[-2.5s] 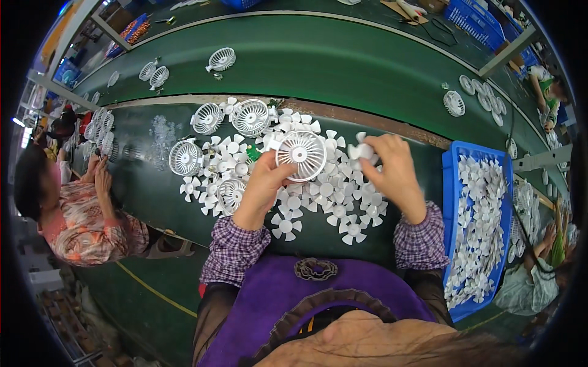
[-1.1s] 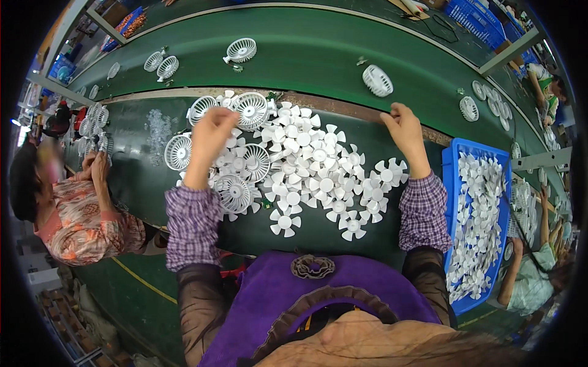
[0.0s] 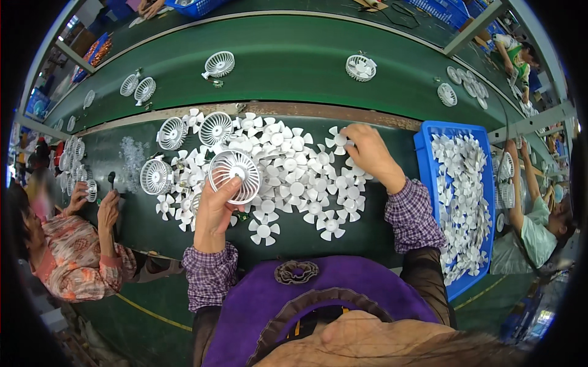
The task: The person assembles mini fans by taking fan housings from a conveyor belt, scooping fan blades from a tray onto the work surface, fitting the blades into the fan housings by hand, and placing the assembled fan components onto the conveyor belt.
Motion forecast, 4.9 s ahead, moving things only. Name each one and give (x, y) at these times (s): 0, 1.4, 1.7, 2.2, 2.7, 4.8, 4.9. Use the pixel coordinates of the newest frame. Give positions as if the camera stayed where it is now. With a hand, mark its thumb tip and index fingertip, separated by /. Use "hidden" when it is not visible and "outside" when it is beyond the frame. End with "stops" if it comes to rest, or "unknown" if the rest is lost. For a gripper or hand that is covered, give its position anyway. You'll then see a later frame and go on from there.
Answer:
white round fan housing: (234, 176) (266, 184) (306, 125) (398, 97) stops
white round fan housing: (220, 64) (220, 64) (220, 64) (264, 59) (267, 78) (359, 74) (359, 74)
white fan blade: (338, 140) (259, 183) (305, 125) (398, 97) stops
white fan blade: hidden (366, 166) (366, 166) (366, 166) (360, 164) (359, 74) (359, 74)
left hand: (235, 177)/(237, 168) (276, 187)/(267, 164) (272, 171)/(262, 146) (271, 65)/(258, 62) (245, 83)/(244, 84) (195, 133)/(185, 132) (198, 131)/(192, 128)
right hand: (350, 147)/(344, 134) (284, 191)/(280, 167) (315, 132)/(317, 123) (373, 153)/(372, 144) (363, 179)/(355, 166) (370, 134)/(370, 124) (378, 158)/(377, 148)

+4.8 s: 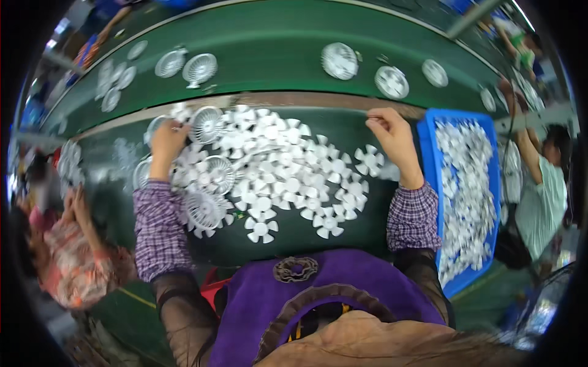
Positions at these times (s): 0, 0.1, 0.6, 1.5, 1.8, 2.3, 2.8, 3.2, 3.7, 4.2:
white round fan housing: (207, 125) (206, 124) (212, 134) (297, 162) (290, 163) (297, 178) (431, 92) stops
white round fan housing: (199, 69) (199, 69) (199, 69) (199, 69) (199, 69) (199, 69) (199, 69) (266, 62) (211, 94) (238, 168)
white fan blade: (369, 161) (369, 161) (369, 155) (307, 165) (293, 163) (297, 175) (431, 92) stops
white fan blade: hidden hidden hidden hidden hidden hidden hidden (326, 148) (348, 136) (347, 130)
left hand: (187, 127)/(177, 127) (191, 125)/(185, 122) (200, 150)/(206, 136) (291, 176)/(291, 145) (297, 169)/(291, 145) (299, 179)/(294, 160) (234, 68)/(228, 75) (247, 71)/(247, 72) (198, 112)/(208, 99) (231, 165)/(232, 151)
right hand: (370, 124)/(371, 113) (380, 149)/(379, 138) (371, 163)/(372, 153) (322, 174)/(321, 153) (303, 172)/(300, 154) (306, 182)/(305, 156) (360, 118)/(360, 113) (315, 160)/(323, 145) (362, 141)/(357, 126) (347, 138)/(352, 126)

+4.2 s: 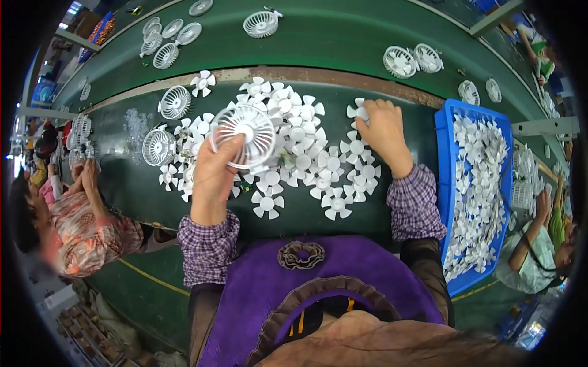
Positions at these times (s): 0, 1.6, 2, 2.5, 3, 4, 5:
white round fan housing: (243, 136) (412, 61) stops
white round fan housing: (261, 24) (261, 24) (305, 26) (228, 81) (262, 142) (315, 111) (398, 41)
white round fan housing: (166, 56) (166, 56) (166, 56) (166, 56) (166, 56) (166, 56) (245, 73)
white fan blade: (360, 112) (412, 61) stops
white fan blade: hidden (353, 152) (353, 152) (352, 148) (339, 130) (318, 109) (398, 41)
left hand: (239, 139)/(241, 126) (262, 40)/(255, 43) (291, 35)/(289, 35) (221, 92)/(227, 85) (268, 144)/(269, 116) (301, 122)/(290, 103) (232, 86)/(238, 78)
right hand: (360, 121)/(365, 109) (387, 106)/(391, 106) (384, 109)/(387, 113) (362, 142)/(364, 130) (346, 141)/(350, 120) (331, 114)/(331, 100) (372, 177)/(369, 163)

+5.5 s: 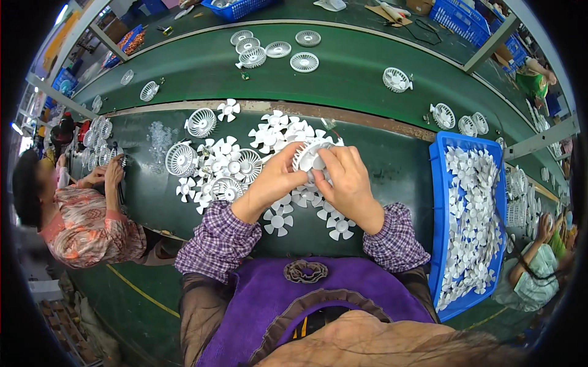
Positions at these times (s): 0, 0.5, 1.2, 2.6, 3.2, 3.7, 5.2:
white round fan housing: (312, 158) (310, 168) (327, 92) (359, 69) stops
white round fan housing: (226, 191) (226, 191) (226, 191) (297, 147) (296, 154) (328, 115) (378, 81)
white round fan housing: (252, 57) (252, 57) (252, 57) (252, 57) (252, 57) (252, 57) (233, 150)
white fan blade: (317, 159) (302, 164) (326, 91) (359, 69) stops
white fan blade: hidden hidden hidden (339, 133) (276, 129) (319, 112) (378, 81)
left hand: (309, 174)/(313, 148) (323, 176)/(317, 158) (234, 154)/(230, 158) (290, 164)/(294, 144) (303, 163)/(298, 148) (283, 143)/(281, 139) (225, 157)/(236, 140)
right hand: (320, 172)/(323, 151) (330, 174)/(333, 158) (343, 93)/(349, 91) (351, 157)/(354, 141) (318, 165)/(323, 139) (343, 124)/(340, 117) (292, 145)/(300, 132)

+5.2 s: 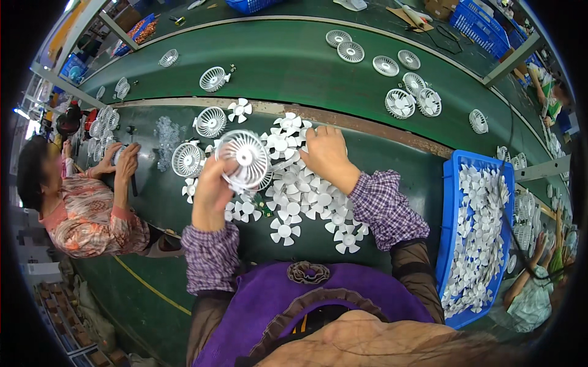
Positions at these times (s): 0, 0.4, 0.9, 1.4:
white round fan housing: (243, 161) (281, 169) (321, 159) (316, 163)
white fan blade: (306, 142) (365, 157) (370, 163) (347, 162)
left hand: (234, 164)/(246, 145) (275, 166)/(281, 156) (307, 164)/(310, 145) (307, 171)/(312, 146)
right hand: (304, 151)/(313, 139) (367, 145)/(370, 146) (375, 170)/(373, 156) (350, 171)/(356, 153)

